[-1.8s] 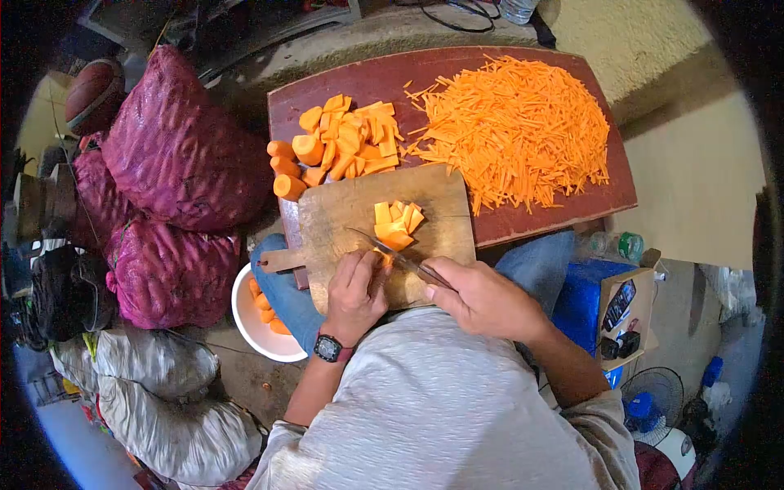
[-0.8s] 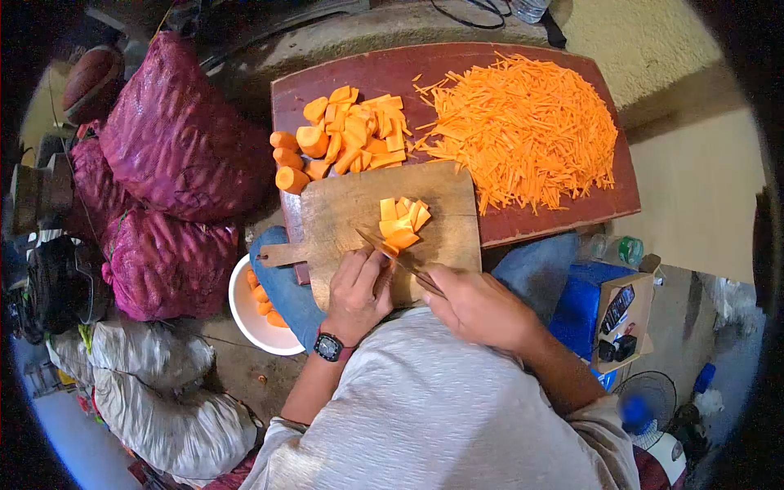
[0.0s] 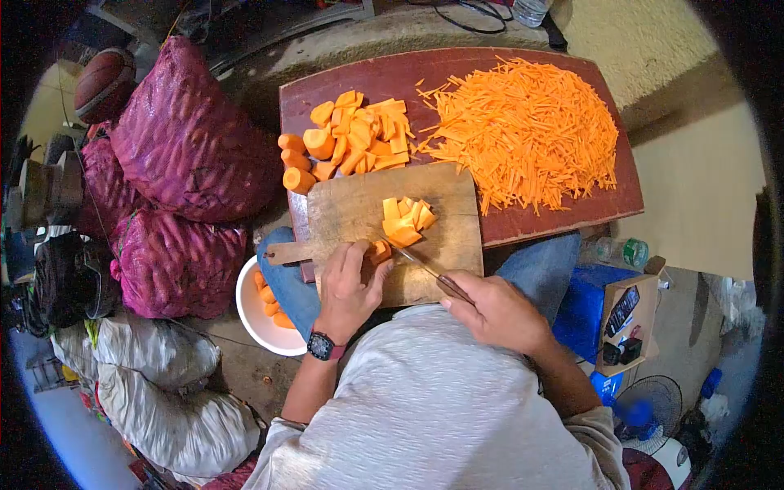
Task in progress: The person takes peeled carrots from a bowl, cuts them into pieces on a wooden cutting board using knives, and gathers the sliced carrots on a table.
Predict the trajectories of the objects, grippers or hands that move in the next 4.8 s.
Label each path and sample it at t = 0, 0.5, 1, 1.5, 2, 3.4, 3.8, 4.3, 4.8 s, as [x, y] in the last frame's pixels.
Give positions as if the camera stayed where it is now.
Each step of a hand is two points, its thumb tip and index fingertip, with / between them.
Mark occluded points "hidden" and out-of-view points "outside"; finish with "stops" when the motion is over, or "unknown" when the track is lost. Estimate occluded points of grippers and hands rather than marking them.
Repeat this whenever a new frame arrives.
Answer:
cleaver with wooden handle: [423, 266] [414, 265] [413, 266] [412, 268] [425, 275] [426, 276] [429, 281] [429, 274] [418, 272]
peeled carrot chunk: [379, 251] [378, 251] [375, 255] [377, 256] [380, 257] [383, 256] [382, 269] [377, 268] [384, 258]

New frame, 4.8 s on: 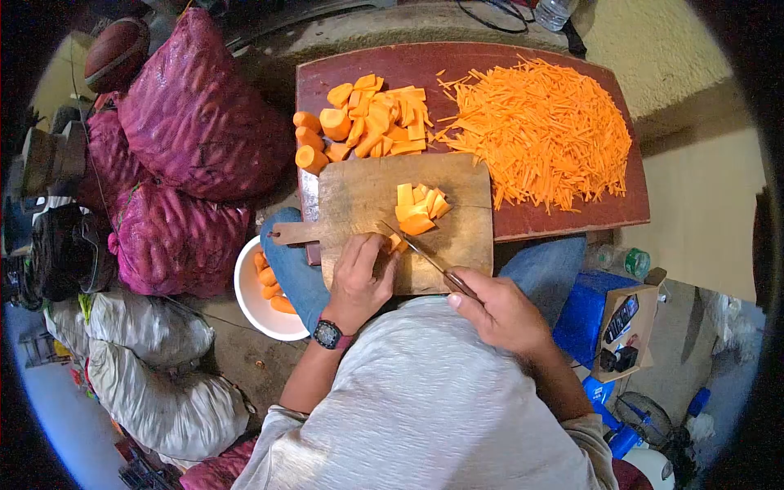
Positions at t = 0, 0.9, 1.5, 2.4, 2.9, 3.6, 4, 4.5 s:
cleaver with wooden handle: [431, 260] [439, 272] [441, 252] [446, 228] [449, 203] [448, 202] [444, 208] [435, 225]
small bunch of carrot slices: [420, 207] [420, 207] [420, 207] [417, 187] [416, 181] [415, 129] stops
left hand: [390, 258]/[382, 239] [395, 261]/[382, 218] [378, 262]/[379, 225] [399, 260]/[397, 226] [399, 259]/[398, 230] [401, 260]/[398, 226] [400, 261]/[399, 228] [396, 259]/[391, 228]
right hand: [451, 300]/[450, 282] [458, 311]/[461, 296] [461, 286]/[465, 272] [481, 256]/[478, 230] [485, 218]/[478, 201] [476, 232]/[477, 211] [469, 245]/[471, 213] [456, 262]/[459, 232]

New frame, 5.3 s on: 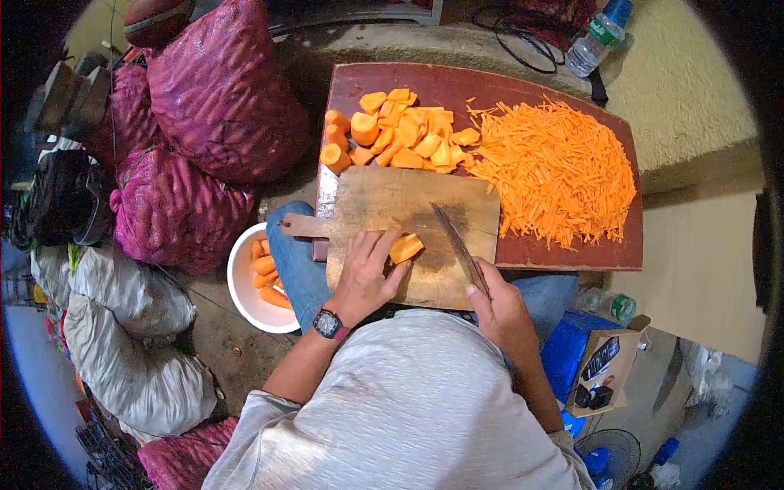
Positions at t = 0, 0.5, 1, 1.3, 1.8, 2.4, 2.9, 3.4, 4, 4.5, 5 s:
cleaver with wooden handle: [461, 250] [456, 259] [439, 273] [437, 272] [438, 272] [441, 270] [459, 230] [457, 225] [459, 227] [468, 240] [468, 240]
left hand: [402, 266]/[396, 230] [407, 265]/[405, 240] stops
right hand: [470, 289]/[473, 261] [468, 293]/[469, 267] [458, 318]/[460, 291] [454, 319]/[461, 293] [454, 316]/[460, 293] [458, 318]/[461, 286] [461, 274]/[461, 241] [457, 272]/[460, 237] [459, 274]/[465, 242] [551, 345]/[552, 346] [570, 347]/[575, 346]

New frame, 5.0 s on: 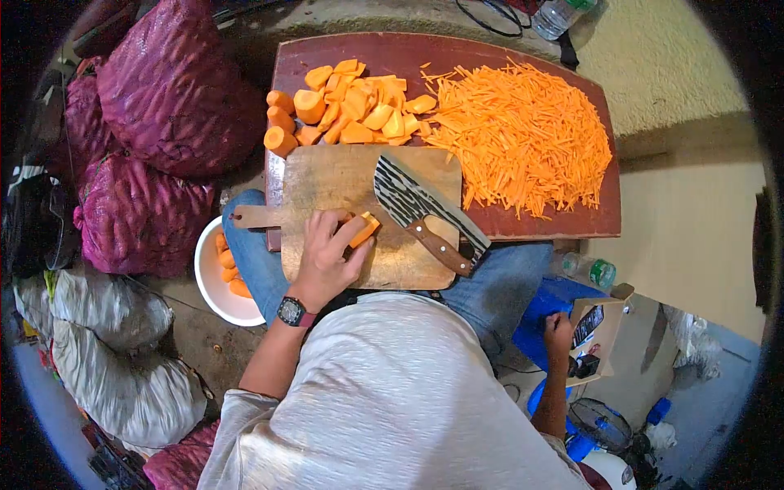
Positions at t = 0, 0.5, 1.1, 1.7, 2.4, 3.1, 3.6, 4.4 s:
right hand: [550, 317]/[555, 316] [579, 314]/[582, 319] [533, 297]/[536, 286] [531, 307]/[538, 289] [525, 309]/[532, 296] [516, 316]/[526, 304] [513, 314]/[523, 304] [511, 312]/[520, 302]

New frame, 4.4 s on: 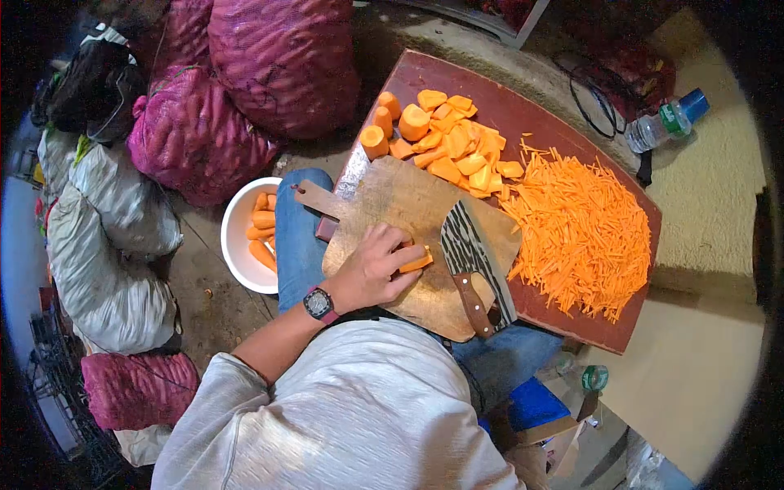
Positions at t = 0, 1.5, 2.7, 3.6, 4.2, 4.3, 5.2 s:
cleaver with wooden handle: [475, 267] [480, 260] [440, 261] [483, 271] [485, 268] [485, 267] [475, 272]
peeled carrot chunk: [416, 260] [427, 250] [427, 248] [413, 231] hidden hidden [416, 244]
small carrot end piece: hidden hidden [452, 246] [452, 246] hidden hidden [307, 85]
left hand: [415, 273]/[422, 254] [424, 271]/[435, 253] [424, 268]/[436, 251] [406, 244]/[414, 213] [437, 256]/[458, 238] [439, 256]/[459, 240] [305, 99]/[302, 77]
right hand: [496, 384]/[507, 378] [475, 308]/[493, 274] [447, 298]/[455, 270] [484, 310]/[489, 288] [484, 307]/[490, 284] [483, 307]/[489, 284] [467, 312]/[475, 287]

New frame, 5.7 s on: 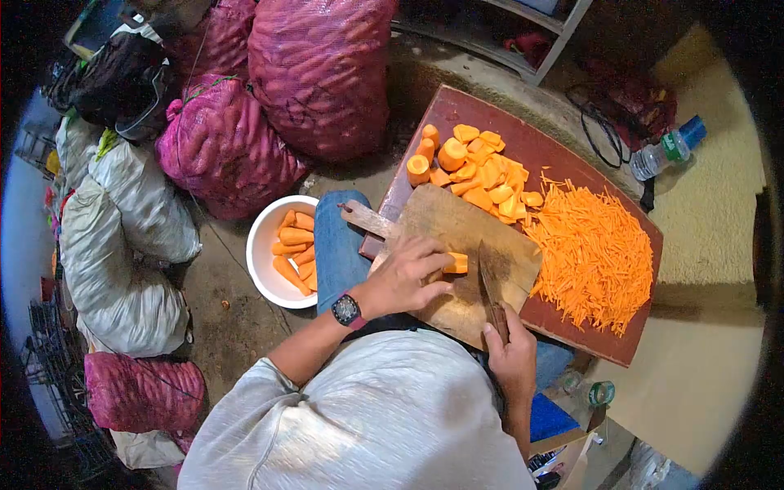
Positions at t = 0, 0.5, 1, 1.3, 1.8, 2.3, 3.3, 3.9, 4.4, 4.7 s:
cleaver with wooden handle: [491, 292] [499, 295] [481, 295] [484, 288] [483, 295] [469, 267] [480, 287] [470, 266] [469, 271] [464, 258]
left hand: [446, 290]/[449, 262] [462, 276]/[468, 254] [450, 279]/[458, 253] [451, 281]/[459, 259] [444, 286]/[461, 261] [442, 287]/[460, 261] stops
right hand: [489, 327]/[501, 303] [493, 329]/[506, 307] [491, 324]/[482, 313] [489, 326]/[489, 309] [494, 342]/[495, 312] [476, 302]/[475, 282] [489, 326]/[489, 304] [481, 303]/[479, 285] [477, 309]/[478, 288] [473, 289]/[471, 268]

